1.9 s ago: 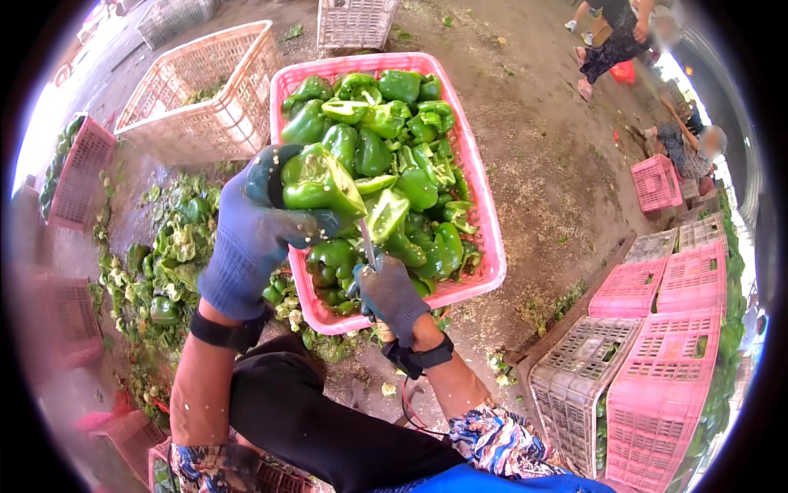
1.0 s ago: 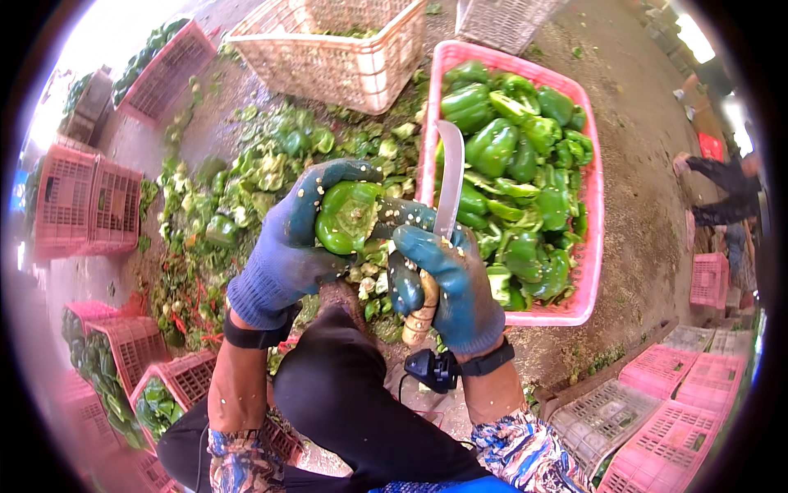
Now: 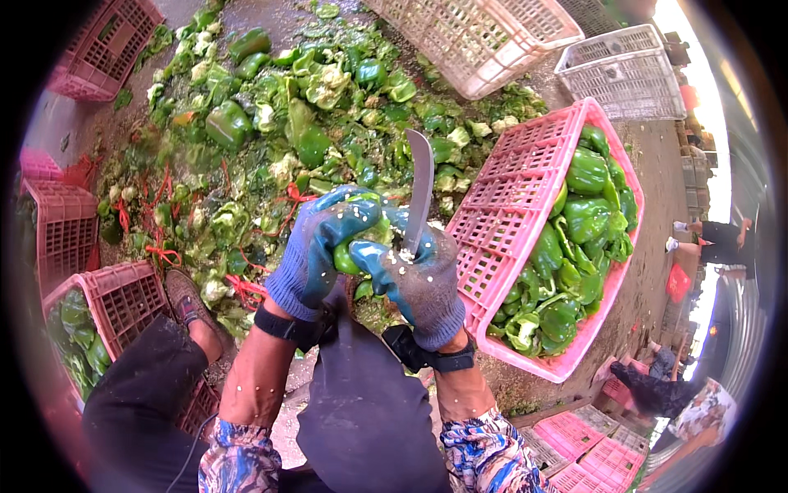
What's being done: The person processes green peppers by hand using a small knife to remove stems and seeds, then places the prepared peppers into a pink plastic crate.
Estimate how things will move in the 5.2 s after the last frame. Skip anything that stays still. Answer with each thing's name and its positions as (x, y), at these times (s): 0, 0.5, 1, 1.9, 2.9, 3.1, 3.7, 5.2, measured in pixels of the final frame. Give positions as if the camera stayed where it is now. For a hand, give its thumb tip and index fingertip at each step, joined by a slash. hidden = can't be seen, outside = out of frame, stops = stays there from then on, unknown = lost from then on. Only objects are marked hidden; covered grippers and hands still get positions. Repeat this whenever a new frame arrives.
curved knife with wooden handle: (414, 234) (405, 227) (534, 95) (378, 229) (519, 260) (578, 335) (560, 363) (451, 187)
cut green pepper: (363, 242) (365, 236) (334, 224) (308, 239) (496, 247) (535, 326) (538, 334) (538, 334)
left hand: (367, 220)/(371, 215) (364, 207)/(367, 191) (314, 190)/(341, 187) (292, 196)/(331, 194) (488, 216)/(468, 205) (523, 307)/(514, 298) (371, 214)/(365, 208) (373, 218)/(359, 148)
right hand: (354, 244)/(361, 230) (382, 226)/(362, 229) (528, 75)/(500, 65) (333, 242)/(327, 219) (466, 286)/(487, 260) (541, 317)/(529, 314) (542, 352)/(544, 352) (389, 187)/(407, 166)

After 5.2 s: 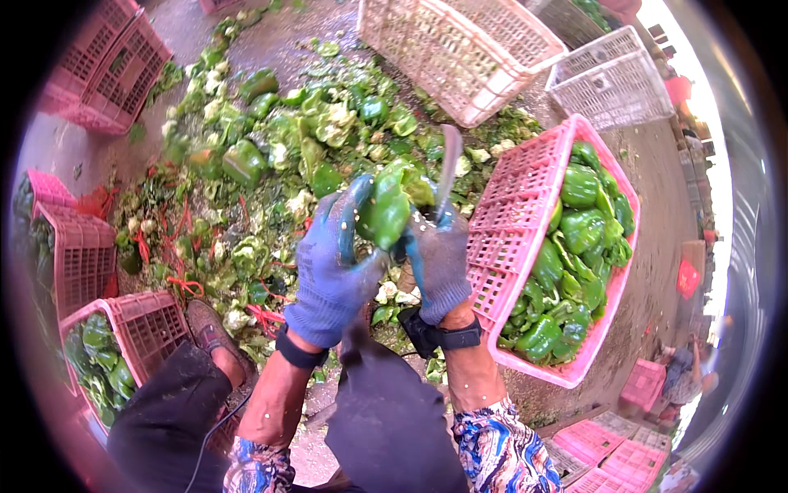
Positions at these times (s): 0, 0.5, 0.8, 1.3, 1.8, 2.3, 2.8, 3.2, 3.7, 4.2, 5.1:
curved knife with wooden handle: (442, 207) (416, 217) (373, 232) (359, 240) (396, 243) (394, 270) (550, 81) (317, 259) (342, 267) (368, 260) (560, 359)
broken green pepper: (392, 205) (327, 216) (334, 247) (330, 251) (316, 236) (303, 263) (321, 267) (294, 266) (313, 271) (331, 255) (521, 339)
pale green pepper core: hidden (337, 210) (347, 220) (360, 232) (370, 243) (375, 287) (530, 34) hidden hidden hidden hidden
left hand: (374, 241)/(356, 180) (326, 237)/(321, 186) (347, 267)/(335, 208) (334, 269)/(328, 224) (323, 239)/(321, 207) (287, 254)/(293, 241) (286, 259)/(294, 254) (270, 241)/(292, 231) (286, 239)/(306, 228) (289, 242)/(305, 230) (522, 328)/(511, 286)
right hand: (386, 212)/(401, 191) (369, 232)/(371, 203) (344, 238)/(336, 235) (333, 243)/(329, 244) (371, 239)/(372, 240) (366, 273)/(373, 274) (530, 54)/(506, 60) (300, 289)/(295, 237) (316, 294)/(312, 256) (338, 278)/(337, 266) (535, 338)/(539, 321)

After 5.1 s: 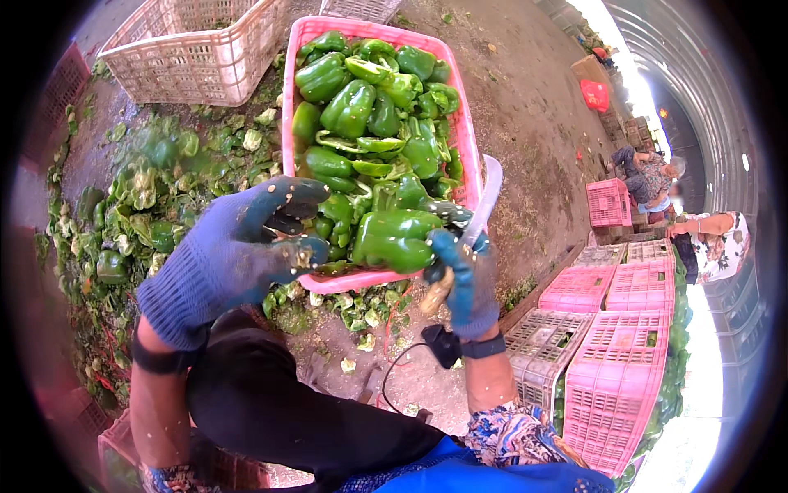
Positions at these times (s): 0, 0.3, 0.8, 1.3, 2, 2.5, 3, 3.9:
curved knife with wooden handle: (472, 232) (488, 220) (518, 237) (305, 262) (243, 238) (220, 252) (196, 257) (211, 257)
broken green pepper: (396, 240) (440, 230) (433, 228) stops
large green bell pepper: (246, 235) (246, 235) (246, 235) (259, 235) (205, 249) (130, 298) (131, 298) (158, 278)
left hand: (312, 244)/(311, 203) (218, 218)/(228, 202) (175, 318)/(179, 312) (256, 251)/(248, 225) (228, 273)/(198, 243) (156, 310)/(152, 278) (154, 313)/(149, 289) (210, 307)/(150, 261)
right hand: (418, 229)/(422, 207) (453, 217)/(456, 210) (465, 236)/(471, 223) (287, 278)/(285, 269) (226, 252)/(227, 241) (197, 283)/(189, 248) (178, 304)/(161, 251) (191, 298)/(181, 258)

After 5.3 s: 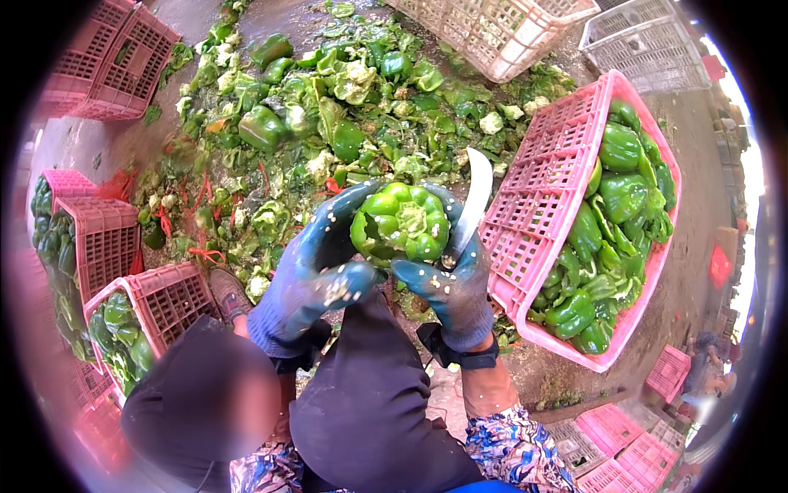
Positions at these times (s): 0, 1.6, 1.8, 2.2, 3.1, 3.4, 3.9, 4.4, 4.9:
curved knife with wooden handle: (462, 240) (436, 223) (443, 219) (424, 214) (391, 213) (392, 215) (387, 210) (410, 217) (417, 216)
large green bell pepper: (400, 226) (375, 224) (380, 221) (370, 212) (353, 215) (352, 211) (352, 208) (365, 217) (331, 218)
left hand: (367, 268)/(363, 185) (377, 247)/(338, 195) (387, 248)/(344, 194) (388, 221)/(357, 174) (355, 199)/(354, 175) (346, 186)/(352, 175) (362, 194)/(354, 176) (351, 197)/(345, 181) (299, 199)/(313, 186)
right hand: (387, 263)/(414, 198) (406, 231)/(410, 219) (398, 214)/(404, 217) (396, 213)/(389, 194) (366, 221)/(357, 218) (359, 222)/(354, 221) (350, 221)/(349, 211) (371, 213)/(386, 196) (386, 205)/(390, 199)

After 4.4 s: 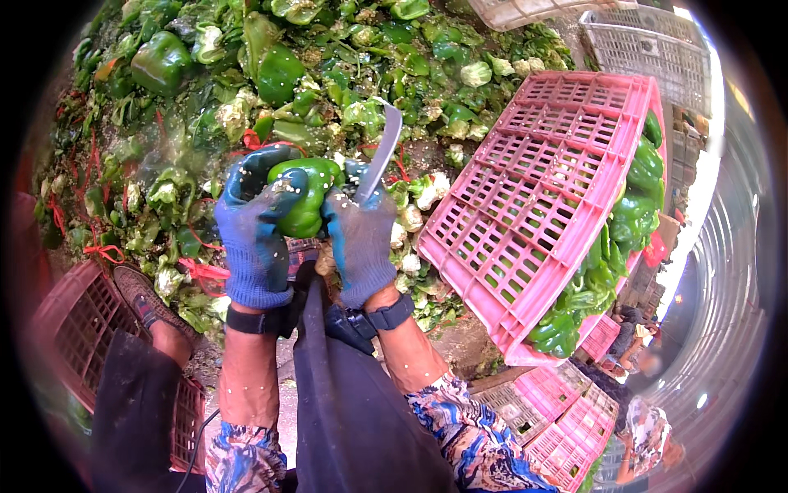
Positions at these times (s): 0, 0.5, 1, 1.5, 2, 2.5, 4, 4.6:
curved knife with wooden handle: (364, 194) (371, 189) (543, 186) (381, 172) (449, 227) (595, 352) (380, 141) (370, 176)
large green bell pepper: (304, 195) (256, 198) (240, 208) (278, 173) (364, 189) (563, 279) hidden hidden
green pepper piece: (278, 75) (278, 75) (278, 75) (278, 75) (278, 75) hidden hidden (229, 125)
white pepper core with stem: hidden (330, 181) (482, 158) hidden hidden hidden hidden hidden
left hand: (285, 171)/(276, 144) (210, 173)/(230, 148) (198, 185)/(224, 171) (207, 168)/(227, 141) (268, 195)/(313, 159) (620, 383)/(639, 317) (299, 88)/(318, 66) (241, 123)/(241, 110)
right hand: (311, 187)/(332, 162) (333, 175)/(335, 161) (527, 137)/(481, 138) (322, 187)/(326, 140) (397, 228)/(368, 218) (591, 354)/(582, 336) (359, 117)/(339, 114) (341, 161)/(330, 158)

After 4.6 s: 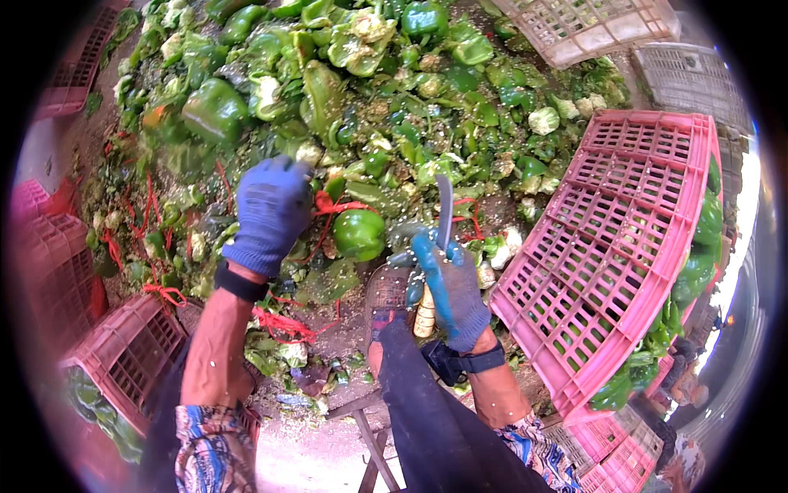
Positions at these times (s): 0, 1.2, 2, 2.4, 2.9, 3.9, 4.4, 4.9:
curved knife with wooden handle: (441, 246) (644, 389) (523, 296) (478, 297) (437, 218) (404, 269) (639, 353) (627, 375)
green pepper slice: hidden hidden hidden (329, 86) (401, 217) (334, 273) (610, 357) hidden
left hand: (306, 185)/(305, 172) (266, 195)/(255, 182) (329, 80)/(297, 72) (360, 121)/(356, 106) (365, 228)/(382, 207) (282, 266)/(282, 226) (308, 318)/(313, 276) (338, 272)/(333, 246)
right hand: (412, 232)/(400, 225) (654, 360)/(644, 350) (469, 291)/(479, 261) (435, 285)/(446, 258) (397, 219)/(394, 209) (405, 303)/(419, 277) (626, 349)/(626, 338) (574, 371)/(575, 339)

